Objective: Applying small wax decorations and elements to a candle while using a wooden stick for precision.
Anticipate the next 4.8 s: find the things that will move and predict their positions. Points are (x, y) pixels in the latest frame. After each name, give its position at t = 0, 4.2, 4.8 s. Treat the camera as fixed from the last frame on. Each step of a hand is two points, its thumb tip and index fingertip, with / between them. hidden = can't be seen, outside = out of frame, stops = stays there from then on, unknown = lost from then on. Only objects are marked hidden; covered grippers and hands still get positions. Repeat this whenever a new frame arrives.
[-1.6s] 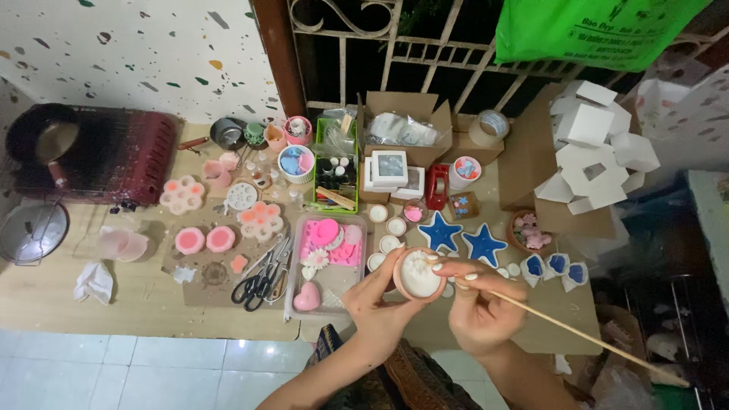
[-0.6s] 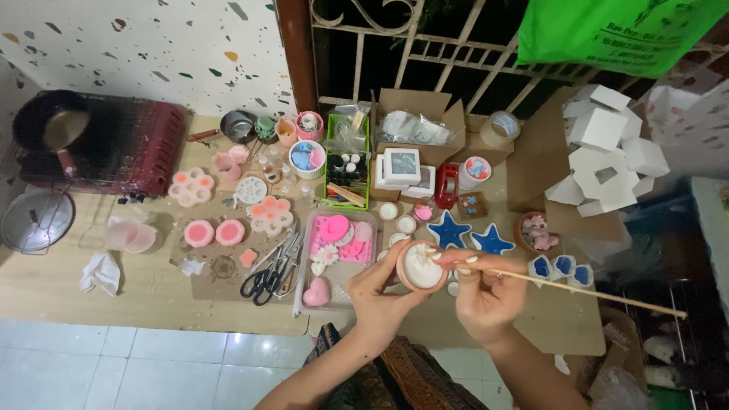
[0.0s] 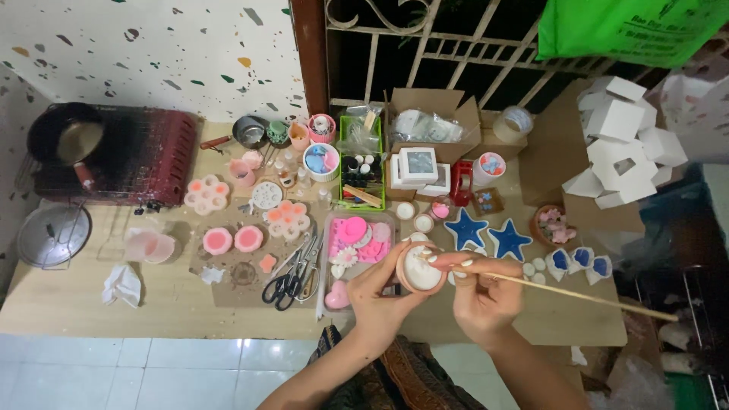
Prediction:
terracotta pot candle with white wax: (421, 269) (57, 250) (306, 366)
left hand: (432, 287)/(410, 238) (47, 267)/(60, 209) (281, 393)/(319, 331)

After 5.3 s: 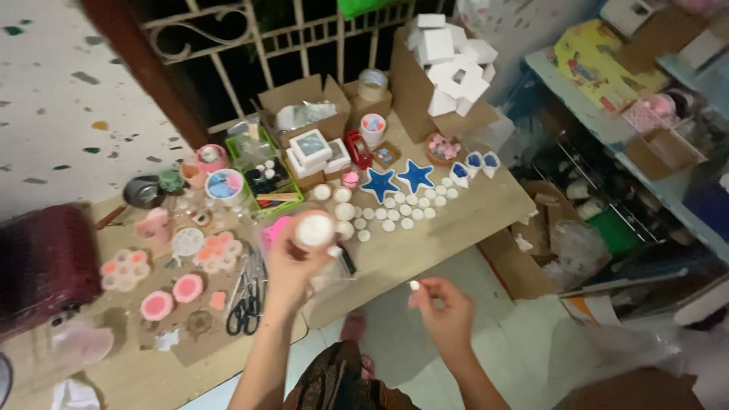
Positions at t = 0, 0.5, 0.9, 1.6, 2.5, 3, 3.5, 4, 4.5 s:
terracotta pot candle with white wax: (313, 231) (252, 171) (328, 172) (390, 161) (456, 130) (462, 127) (464, 132) (463, 137) (465, 139)
small pink wax decoration: hidden hidden hidden hidden (475, 126) (476, 95) (469, 105) (461, 112) (461, 117)
left hand: (332, 257)/(317, 222) (275, 179)/(254, 168) (345, 174)/(330, 165) (407, 165)/(387, 157) (472, 141)/(448, 115) (476, 142)/(453, 113) (476, 147)/(455, 122) (474, 153)/(453, 130) (477, 152)/(456, 132)

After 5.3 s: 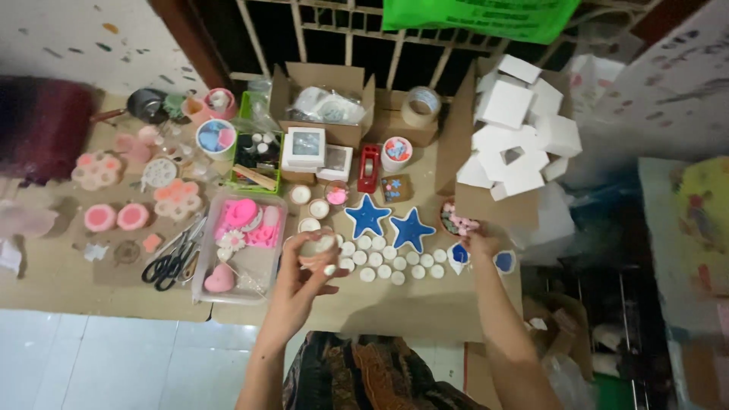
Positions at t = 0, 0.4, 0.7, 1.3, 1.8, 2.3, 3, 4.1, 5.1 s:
terracotta pot candle with white wax: (318, 248) (198, 276) (85, 271) (116, 226) (180, 244) (197, 244) (201, 246) (197, 253) (204, 263)
long wooden stick: (245, 277) (245, 277) (245, 277) (268, 246) (176, 258) (226, 187) (241, 267) (283, 304) (299, 313)
left hand: (326, 268)/(314, 237) (201, 284)/(181, 267) (117, 279)/(75, 270) (128, 257)/(110, 244) (181, 272)/(175, 253) (203, 273)/(191, 253) (206, 272)/(190, 253) (200, 278)/(183, 260) (203, 286)/(189, 269)
right hand: (463, 229)/(467, 224) (445, 226)/(447, 220) (296, 267)/(296, 261) (280, 247)/(270, 240) (219, 253)/(217, 244) (249, 245)/(285, 176) (226, 246)/(228, 238) (263, 261)/(281, 255) (270, 265)/(289, 259)

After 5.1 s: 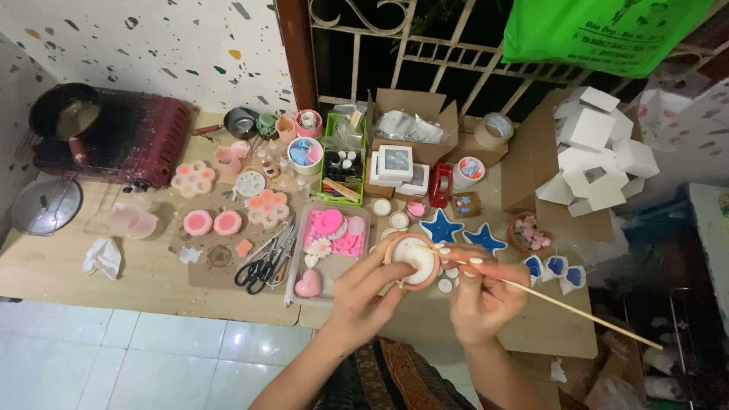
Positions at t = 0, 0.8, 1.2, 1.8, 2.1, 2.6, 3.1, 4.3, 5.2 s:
long wooden stick: (544, 298) (550, 308) (529, 336) (536, 328) (522, 333) (514, 332) (520, 335) (536, 327) (513, 337)
right hand: (467, 265)/(484, 261) (470, 275)/(490, 271) (453, 283)/(464, 279) (466, 287)/(487, 282) (458, 284)/(470, 281) (446, 285)/(464, 283) (463, 283)/(480, 279) (469, 276)/(486, 274) (460, 278)/(472, 279)

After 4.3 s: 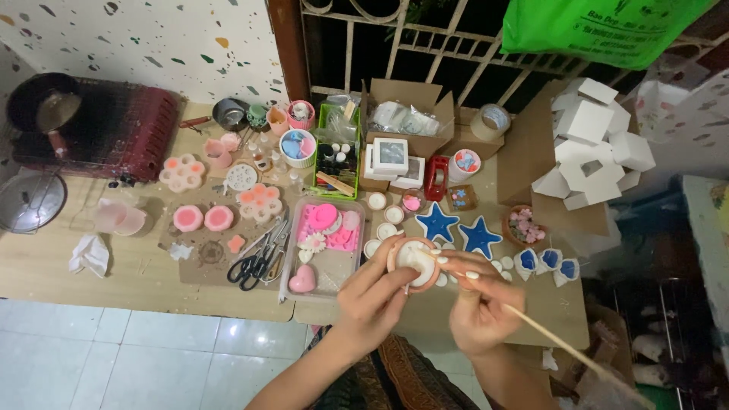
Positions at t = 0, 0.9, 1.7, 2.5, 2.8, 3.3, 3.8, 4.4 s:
terracotta pot candle with white wax: (413, 264) (417, 262) (417, 263) (420, 265) (419, 266) (421, 266) (436, 271) (427, 267)
long wooden stick: (535, 327) (512, 338) (541, 335) (539, 336) (544, 336) (548, 316) (571, 318) (560, 297)
left hand: (405, 285)/(412, 270) (409, 285)/(417, 269) (407, 282)/(415, 266) (407, 286)/(417, 269) (406, 286)/(416, 270) (408, 287)/(419, 271) (425, 292)/(436, 275) (426, 288)/(416, 264)
right hand: (467, 274)/(484, 272) (458, 277)/(471, 278) (459, 280)/(476, 277) (455, 277)/(467, 275) (460, 276)/(470, 276) (466, 272)/(476, 272) (484, 278)/(496, 275) (477, 276)/(495, 267)

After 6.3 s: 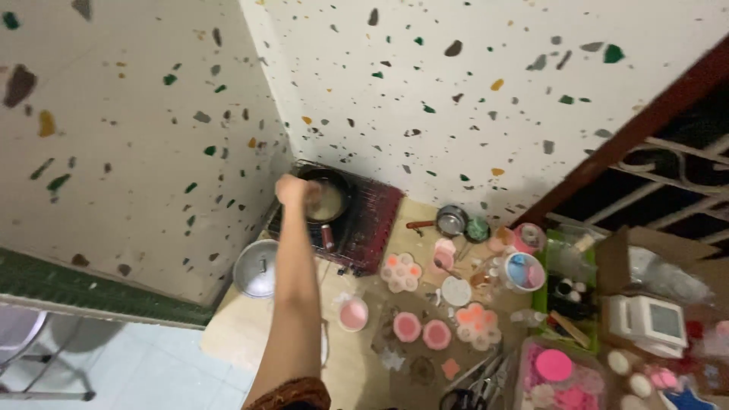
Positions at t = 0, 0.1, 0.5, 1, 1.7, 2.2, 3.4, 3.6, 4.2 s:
terracotta pot candle with white wax: (312, 195) (308, 203) (391, 212) outside outside outside outside outside outside
left hand: (322, 192)/(298, 194) (315, 188)/(296, 195) (388, 231)/(386, 202) outside/(540, 364) outside/(574, 368) outside outside outside outside

